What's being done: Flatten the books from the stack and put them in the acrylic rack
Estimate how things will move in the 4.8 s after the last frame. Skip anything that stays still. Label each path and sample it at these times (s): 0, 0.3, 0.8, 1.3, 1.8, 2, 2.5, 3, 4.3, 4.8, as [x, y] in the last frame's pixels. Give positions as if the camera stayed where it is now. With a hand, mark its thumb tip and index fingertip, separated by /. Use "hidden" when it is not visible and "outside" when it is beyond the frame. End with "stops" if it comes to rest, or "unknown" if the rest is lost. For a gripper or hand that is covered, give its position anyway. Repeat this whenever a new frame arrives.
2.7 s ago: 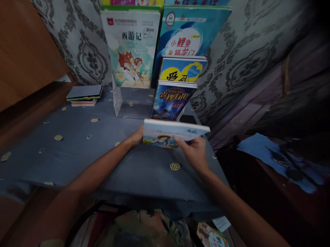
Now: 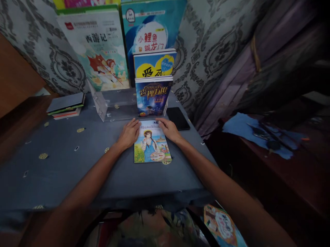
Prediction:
left hand: [138, 129]/[142, 124] [148, 135]/[152, 130] [159, 152]/[170, 154] [157, 147]/[165, 145] [139, 129]/[143, 125] [138, 130]/[144, 126] [139, 130]/[144, 126] [138, 130]/[143, 125] [135, 128]/[137, 119] [136, 123]/[136, 121]
right hand: [158, 122]/[153, 119] [159, 121]/[153, 118] [157, 123]/[153, 120] [156, 124]/[152, 121] [149, 133]/[145, 131] [137, 148]/[133, 143] [136, 159]/[129, 152] [150, 146]/[146, 139] [159, 132]/[156, 125] [158, 128]/[157, 122]

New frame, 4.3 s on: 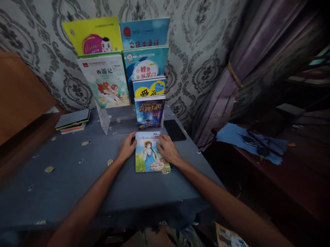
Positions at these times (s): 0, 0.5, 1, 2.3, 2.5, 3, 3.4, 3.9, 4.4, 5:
light blue paperback with a girl on the cover: [151, 151] [148, 149] [138, 135] [134, 130] [125, 126] [113, 116] [107, 101] [107, 99] [108, 99] [111, 107]
left hand: [136, 140]/[137, 132] [136, 135]/[136, 133] [116, 122]/[123, 121] [128, 143]/[129, 134] [120, 135]/[118, 128] [106, 120]/[104, 117] [101, 106]/[97, 101] [99, 103]/[98, 104] [99, 104]/[99, 106] [99, 109]/[100, 109]
right hand: [158, 143]/[154, 137] [156, 140]/[155, 134] [152, 133]/[149, 133] [146, 133]/[143, 132] [137, 129]/[135, 128] [125, 115]/[123, 113] [123, 104]/[120, 102] [123, 101]/[121, 99] [124, 101]/[120, 98] [126, 107]/[121, 103]

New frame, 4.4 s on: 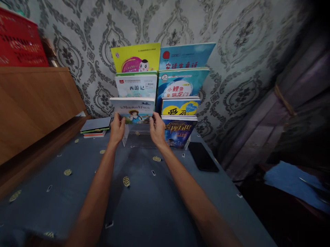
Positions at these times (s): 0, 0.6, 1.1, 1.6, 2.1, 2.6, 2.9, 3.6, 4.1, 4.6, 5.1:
light blue paperback with a girl on the cover: [134, 113] [134, 120] [134, 119] stops
left hand: [125, 117]/[124, 118] [123, 120]/[124, 120] [122, 119]/[124, 121] [125, 119]/[125, 113] [126, 120]/[126, 113] [124, 119]/[125, 114] [126, 119]/[126, 112] [128, 118]/[125, 110] [127, 118]/[127, 114] stops
right hand: [151, 117]/[147, 114] [149, 123]/[145, 117] [148, 125]/[144, 121] [147, 123]/[145, 115] [146, 123]/[144, 117] [149, 122]/[145, 116] [148, 123]/[145, 117] [147, 123]/[145, 115] [147, 123]/[145, 116] [148, 121]/[146, 114] [148, 119]/[145, 114]

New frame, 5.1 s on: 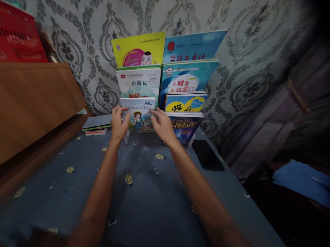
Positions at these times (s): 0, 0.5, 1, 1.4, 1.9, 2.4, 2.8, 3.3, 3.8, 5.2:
thin gray notebook: [97, 121] [97, 121] [97, 121] [97, 120] [98, 119] [98, 119] [97, 123] [100, 137] [105, 150] [117, 165]
left hand: [128, 113]/[128, 110] [114, 116]/[114, 115] [111, 131]/[113, 130] [108, 126]/[108, 124] [106, 124]/[108, 124] [108, 123]/[111, 123] [105, 129]/[108, 128] [108, 146]/[112, 145] [115, 161]/[118, 161] [109, 161]/[108, 156]
right hand: [151, 116]/[147, 111] [148, 114]/[148, 120] [147, 115]/[143, 115] [117, 158]/[117, 160] [118, 162]/[120, 164] [119, 162]/[120, 164] [118, 161]/[120, 163] [118, 161]/[119, 163] [120, 155]/[119, 158] [152, 167]/[148, 169]

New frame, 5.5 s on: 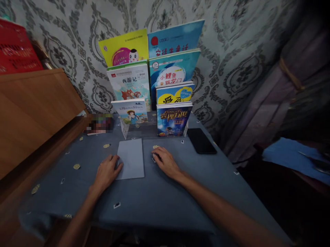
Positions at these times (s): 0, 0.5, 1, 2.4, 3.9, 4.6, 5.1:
thin gray notebook: [130, 158] [149, 159] [162, 163] [163, 163] [163, 160] [163, 160] [170, 171]
left hand: [121, 163]/[119, 160] [139, 159]/[140, 157] [144, 157]/[143, 159] [152, 153]/[152, 150] [155, 151]/[161, 146] [156, 151]/[159, 147] [160, 156]/[157, 158]
right hand: [154, 154]/[150, 155] [158, 152]/[156, 152] [158, 153]/[155, 155] [173, 161]/[174, 158] [170, 154]/[166, 148] [177, 177]/[167, 154] [183, 153]/[174, 148]

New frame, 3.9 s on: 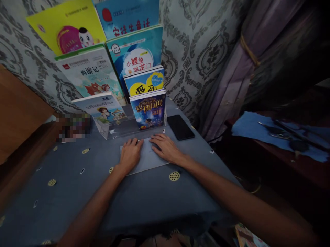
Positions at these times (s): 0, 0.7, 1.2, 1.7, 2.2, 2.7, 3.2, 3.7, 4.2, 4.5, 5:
thin gray notebook: [146, 154] [145, 155] [154, 164] [152, 159] [153, 159] [152, 160] stops
left hand: [137, 146]/[143, 141] [138, 146]/[141, 141] [142, 151]/[140, 153] [139, 150]/[137, 150] [136, 148]/[136, 148] [136, 147]/[137, 147] [139, 148]/[144, 142] [144, 144]/[149, 139] [146, 142]/[153, 136] [149, 145]/[155, 140] [153, 148]/[160, 144]
right hand: [152, 147]/[148, 141] [160, 168]/[149, 147] [164, 143]/[156, 139] [162, 138]/[153, 136] [151, 146]/[148, 141] [149, 148]/[145, 142] [149, 148]/[145, 141] [153, 146]/[150, 139] [159, 143]/[149, 138] [157, 148]/[152, 134] [157, 150]/[151, 134]

